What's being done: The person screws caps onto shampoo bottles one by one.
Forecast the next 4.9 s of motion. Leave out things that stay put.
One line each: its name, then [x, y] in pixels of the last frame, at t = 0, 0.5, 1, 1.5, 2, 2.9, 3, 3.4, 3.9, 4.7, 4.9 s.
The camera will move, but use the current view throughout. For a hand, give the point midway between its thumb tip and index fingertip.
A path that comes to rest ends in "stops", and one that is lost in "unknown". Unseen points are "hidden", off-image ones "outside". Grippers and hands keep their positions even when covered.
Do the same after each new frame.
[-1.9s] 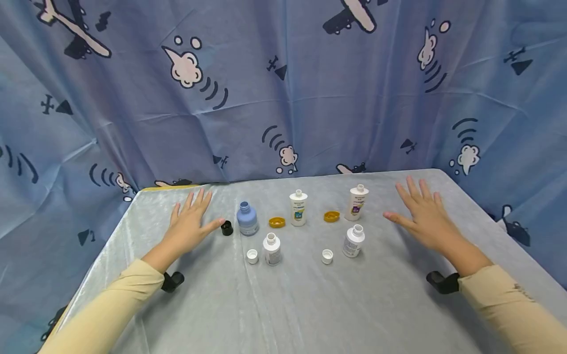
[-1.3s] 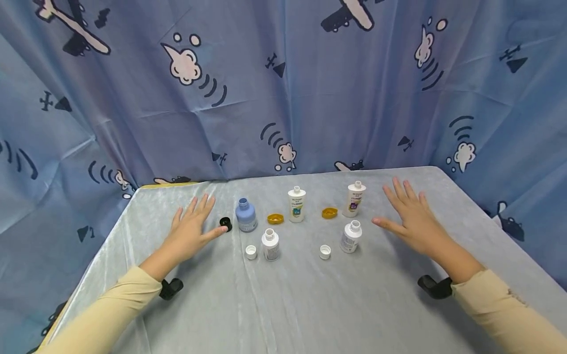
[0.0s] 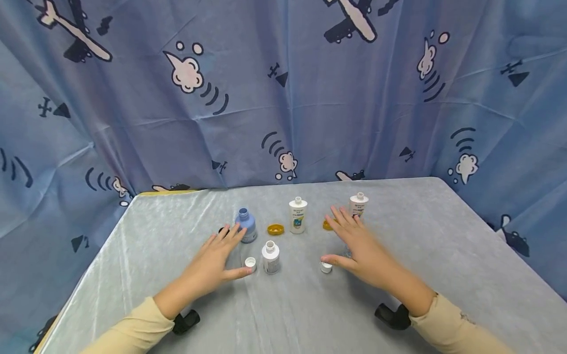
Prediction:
small round white bottle: [271, 257] [271, 257] [271, 257] [271, 257] [271, 256] [279, 249] [282, 245] [294, 227] [297, 228] [295, 234] [295, 233]
white screw cap: [251, 264] [251, 264] [251, 264] [251, 264] [250, 263] [250, 252] [252, 247] [256, 233] [262, 220] [268, 221] [268, 220]
left hand: [258, 248] [266, 255] [266, 255] [266, 259] [264, 264] [264, 253] [265, 249] [272, 234] [275, 222] [279, 221] [280, 220]
right hand: [332, 234] [308, 246] [292, 248] [287, 248] [281, 249] [284, 245] [286, 241] [299, 224] [301, 226] stops

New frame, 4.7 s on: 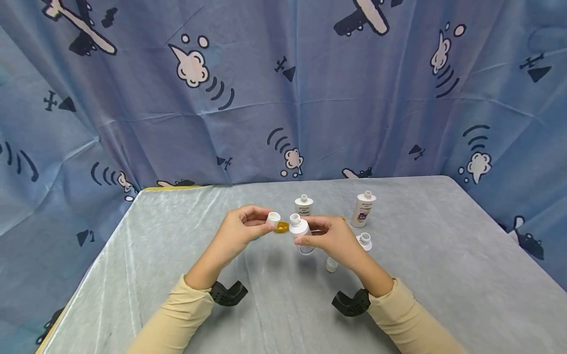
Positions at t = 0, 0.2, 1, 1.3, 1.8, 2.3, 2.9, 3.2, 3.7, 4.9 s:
white screw cap: [274, 219] [274, 219] [277, 221] [279, 223] [281, 226] stops
right hand: [306, 229] [305, 228] [300, 237] [300, 239] [298, 241] stops

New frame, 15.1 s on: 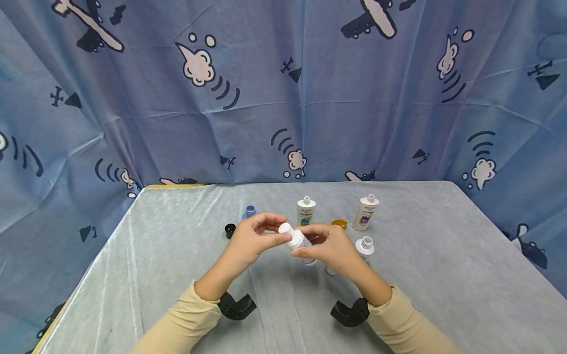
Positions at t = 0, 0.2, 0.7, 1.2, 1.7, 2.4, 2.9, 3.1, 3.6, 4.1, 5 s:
small round white bottle: [301, 244] [300, 245] [300, 245] [301, 244] [300, 243] [296, 247] [290, 247] [287, 248] [279, 254] [277, 259] [276, 262]
white screw cap: [285, 229] [285, 231] [285, 231] [285, 229] [286, 229] [285, 229] [284, 229] [283, 230] [279, 235] [278, 244] [277, 247]
left hand: [299, 229] [298, 231] [300, 231] [299, 230] [299, 229] [298, 229] [297, 230] [298, 230] [292, 237] [291, 244] [291, 249]
right hand: [302, 243] [301, 243] [301, 243] [301, 243] [301, 242] [300, 243] [294, 243] [293, 243] [286, 249] [285, 255] [285, 258]

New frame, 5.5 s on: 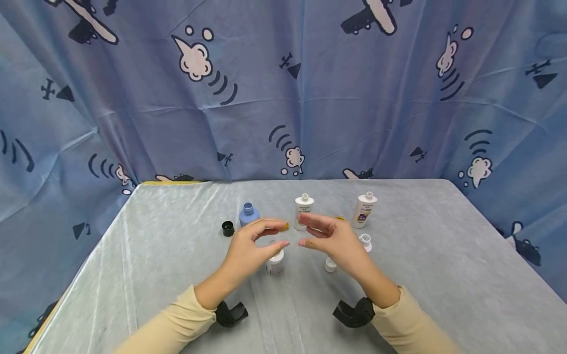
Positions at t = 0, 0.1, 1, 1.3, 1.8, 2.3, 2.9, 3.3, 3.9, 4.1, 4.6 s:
small round white bottle: [365, 244] [365, 244] [365, 244] [365, 244] [365, 244] [362, 251] [361, 251] [360, 250] [360, 247] [357, 242] [344, 234]
white screw cap: [330, 265] [330, 265] [330, 265] [330, 265] [330, 265] [330, 265] [334, 265] [333, 266] [334, 250] [331, 243] [321, 222]
left hand: [298, 234] [303, 234] [350, 246] [353, 245] [352, 251] [349, 261] [345, 267] [344, 269] [346, 252] [345, 244] [332, 223]
right hand: [308, 228] [316, 225] [377, 226] [380, 232] [376, 238] [370, 245] [370, 245] [369, 246] [367, 241] [365, 237] [349, 231]

